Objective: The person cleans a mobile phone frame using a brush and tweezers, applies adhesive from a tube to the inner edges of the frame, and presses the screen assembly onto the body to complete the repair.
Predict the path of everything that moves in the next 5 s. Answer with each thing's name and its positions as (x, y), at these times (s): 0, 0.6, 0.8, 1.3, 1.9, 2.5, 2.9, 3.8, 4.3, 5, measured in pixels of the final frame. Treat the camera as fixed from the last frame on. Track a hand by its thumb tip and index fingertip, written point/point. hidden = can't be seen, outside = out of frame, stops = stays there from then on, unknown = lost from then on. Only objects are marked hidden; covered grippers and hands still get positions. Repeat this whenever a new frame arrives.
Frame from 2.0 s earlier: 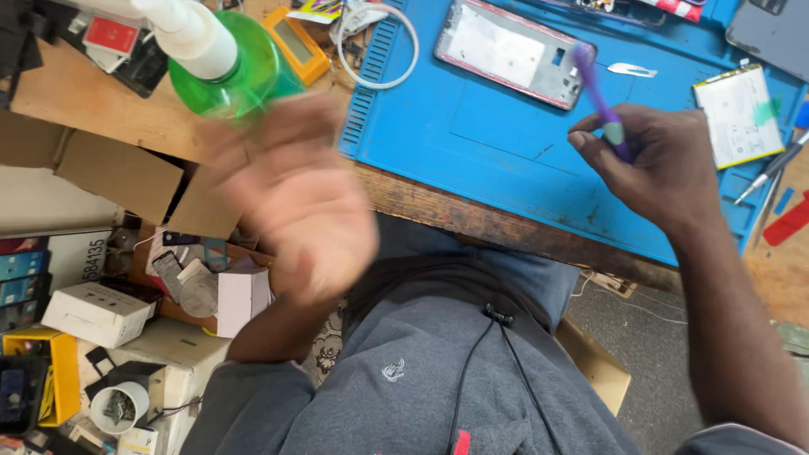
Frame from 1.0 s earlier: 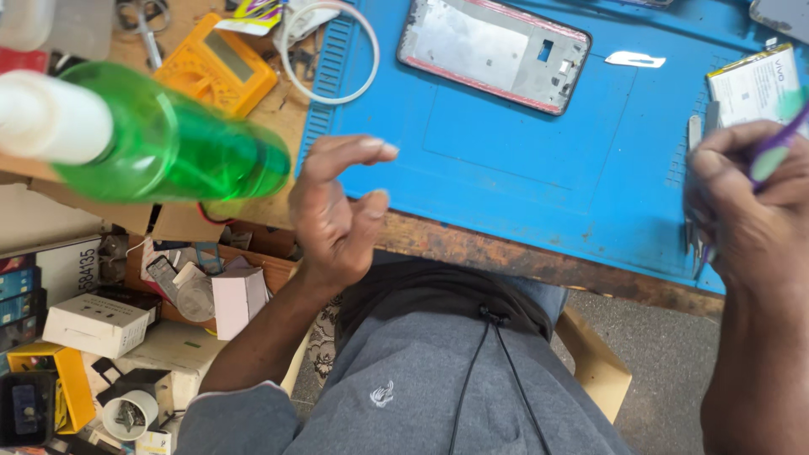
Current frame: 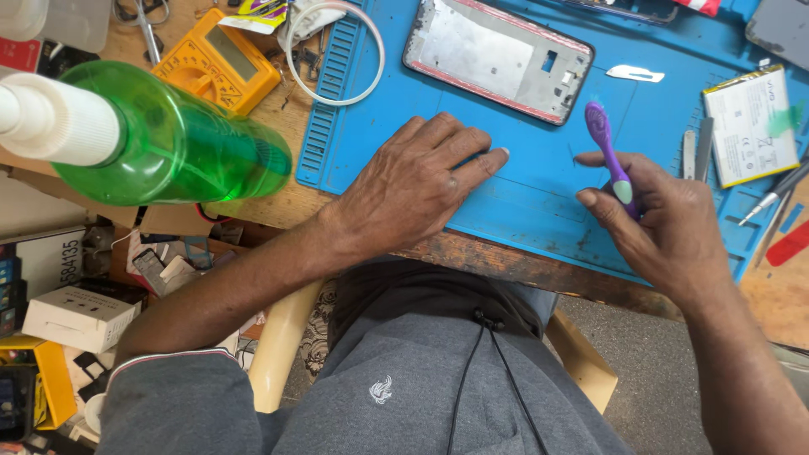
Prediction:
purple toothbrush: (617, 174) (653, 173) (599, 184) (637, 175) (635, 184) (587, 161) (589, 161) (570, 153) (571, 154) (579, 141)
left hand: (468, 181)/(497, 151) (502, 179)/(547, 144) (510, 176)/(550, 139) (513, 198)/(549, 151) (518, 198)/(541, 159) (515, 198)/(544, 158) (515, 195)/(545, 158) (517, 193)/(547, 152) (514, 191)/(544, 157) (515, 186)/(547, 150)
right hand: (583, 196)/(587, 158) (608, 182)/(611, 152) (589, 192)/(589, 167) (626, 191)/(631, 151) (622, 197)/(629, 173) (588, 203)/(584, 151) (591, 200)/(587, 150) (584, 195)/(569, 148) (591, 192)/(581, 143) (582, 194)/(573, 143)

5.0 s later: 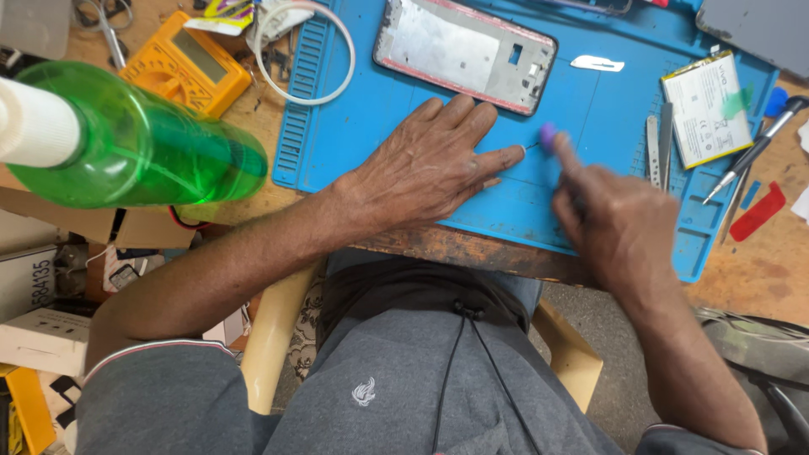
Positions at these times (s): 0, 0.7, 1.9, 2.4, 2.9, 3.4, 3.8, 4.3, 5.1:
purple toothbrush: (550, 139) (535, 153) (570, 157) (597, 160) (542, 141) (532, 156) (576, 142) (574, 155) (568, 183)
left hand: (491, 184)/(519, 149) (491, 186)/(519, 151) (493, 187)/(518, 148) (496, 191)/(519, 152) (492, 202)/(517, 165) (493, 203)/(517, 164) (494, 205)/(516, 160) (491, 202)/(516, 161) (493, 200)/(509, 160)
right hand: (556, 190)/(544, 141) (564, 185)/(550, 136) (573, 170)/(600, 98) (594, 172)/(599, 122) (558, 170)/(543, 147) (562, 172)/(546, 140) (572, 161)/(569, 122) (549, 159)/(538, 126) (567, 179)/(539, 152)

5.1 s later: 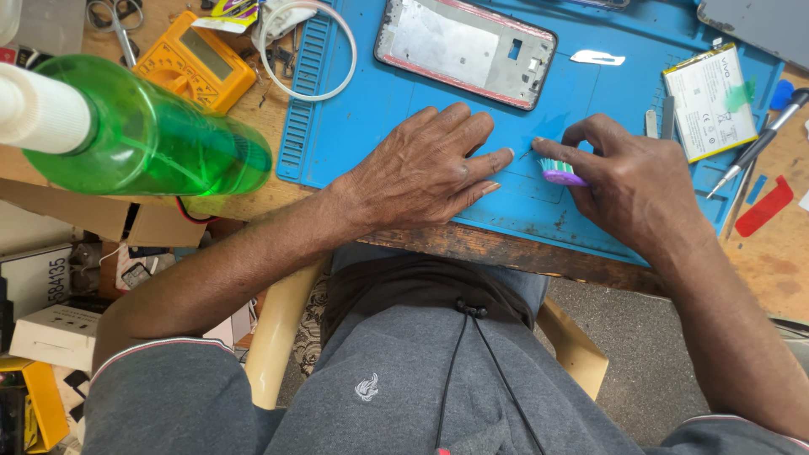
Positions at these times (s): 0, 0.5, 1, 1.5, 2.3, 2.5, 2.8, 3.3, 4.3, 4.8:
purple toothbrush: (566, 177) (559, 164) (560, 147) (550, 155) (570, 132) (567, 129) (607, 128) (576, 139) (567, 139) (598, 139)
left hand: (491, 194)/(506, 154) (496, 176)/(497, 152) (502, 164)/(497, 147) (504, 159)/(500, 145) (508, 158)/(503, 144) (511, 164)/(508, 148) (515, 157)/(503, 151) (509, 162)/(501, 146) (491, 196)/(517, 153) (486, 188)/(516, 152)
right hand: (565, 173)/(537, 147) (555, 166)/(539, 142) (548, 159)/(555, 137) (545, 166)/(548, 141) (553, 168)/(551, 146) (550, 168)/(552, 150) (553, 154)/(554, 137) (551, 157)/(557, 140) (552, 146)/(560, 130) (595, 152)/(593, 120)

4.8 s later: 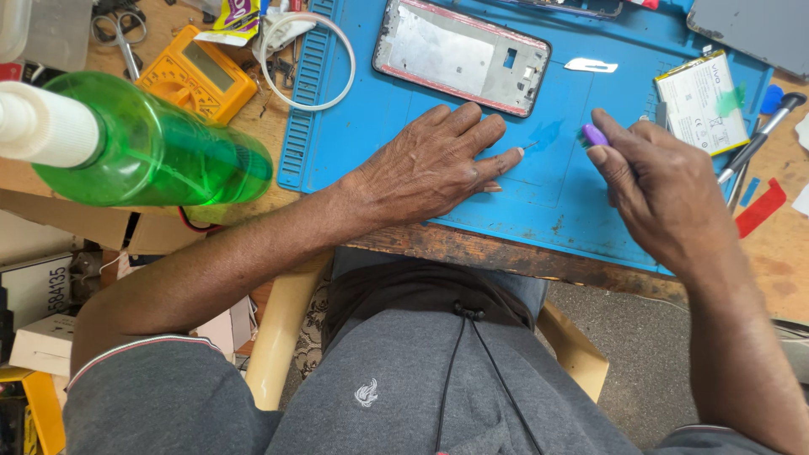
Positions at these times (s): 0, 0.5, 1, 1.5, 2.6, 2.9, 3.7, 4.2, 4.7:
purple toothbrush: (595, 138) (532, 155) (559, 136) (541, 146) (556, 132) (538, 153) (570, 130) (584, 184) (536, 159)
right hand: (592, 150)/(590, 119) (545, 171)/(542, 152) (558, 164)/(558, 157) (561, 155)/(565, 159) (554, 159)/(555, 162) (562, 153)/(564, 164) (579, 142)/(584, 135) (591, 208)/(596, 174) (572, 197)/(553, 159)

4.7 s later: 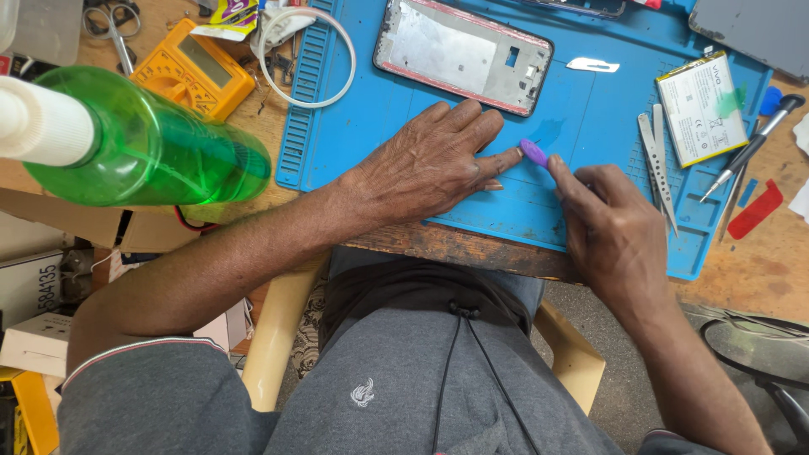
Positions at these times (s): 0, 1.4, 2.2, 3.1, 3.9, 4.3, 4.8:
purple toothbrush: (540, 158) (551, 142) (542, 146) (576, 125) (589, 157) stops
perforated silver tweezers: (656, 168) (656, 168) (656, 168) (656, 168) (649, 147) (668, 139) (632, 144)
long plain steel tweezers: (659, 134) (659, 134) (659, 134) (659, 134) (659, 134) (662, 114) (649, 125)
left hand: (490, 192)/(519, 149) (491, 192)/(516, 148) (495, 188)/(514, 149) (494, 191)/(511, 151) (495, 199)/(483, 182) outside (503, 326)/(507, 313)
right hand: (576, 197)/(559, 158) (574, 189)/(556, 149) (569, 191)/(552, 149) (589, 187)/(569, 144) (648, 185)/(663, 156) (676, 170)/(694, 133) (696, 164)/(708, 145)

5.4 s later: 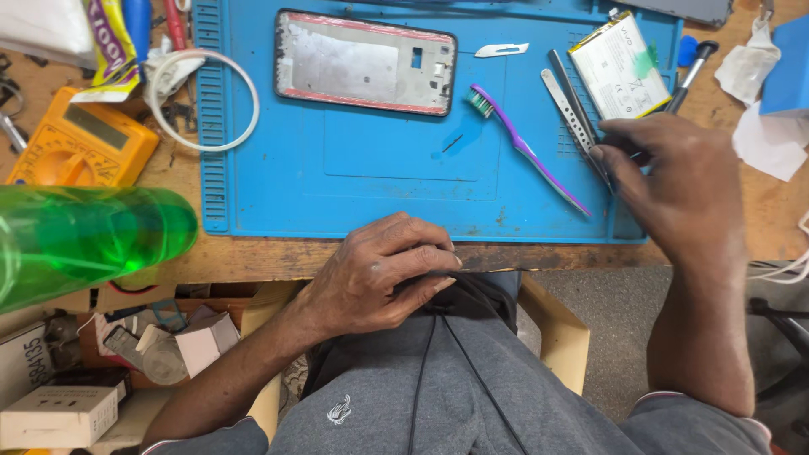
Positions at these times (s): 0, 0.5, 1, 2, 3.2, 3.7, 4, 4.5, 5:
tiny thin black strip: (451, 144) (451, 144) (451, 144) (452, 153) (452, 154) (454, 154) (455, 155) (449, 165) (452, 162)
long plain steel tweezers: (574, 101) (576, 101) (570, 173) (579, 174) (562, 195) (561, 191) (563, 192) (567, 192) (568, 178)
left hand: (449, 287)/(454, 267) (422, 265)/(425, 242) (418, 251)/(397, 239) (442, 235)/(421, 210) (441, 235)/(425, 206) (442, 235)/(426, 205) (444, 234)/(425, 206) (436, 218)/(435, 190) (432, 211)/(438, 169)
right hand: (610, 149)/(617, 124) (603, 154)/(602, 120) (545, 189)/(539, 182) (534, 164)/(538, 155) (511, 184)/(519, 175) (510, 179)/(518, 169) (512, 177)/(518, 169) (514, 178)/(522, 173) (517, 171)/(521, 164)

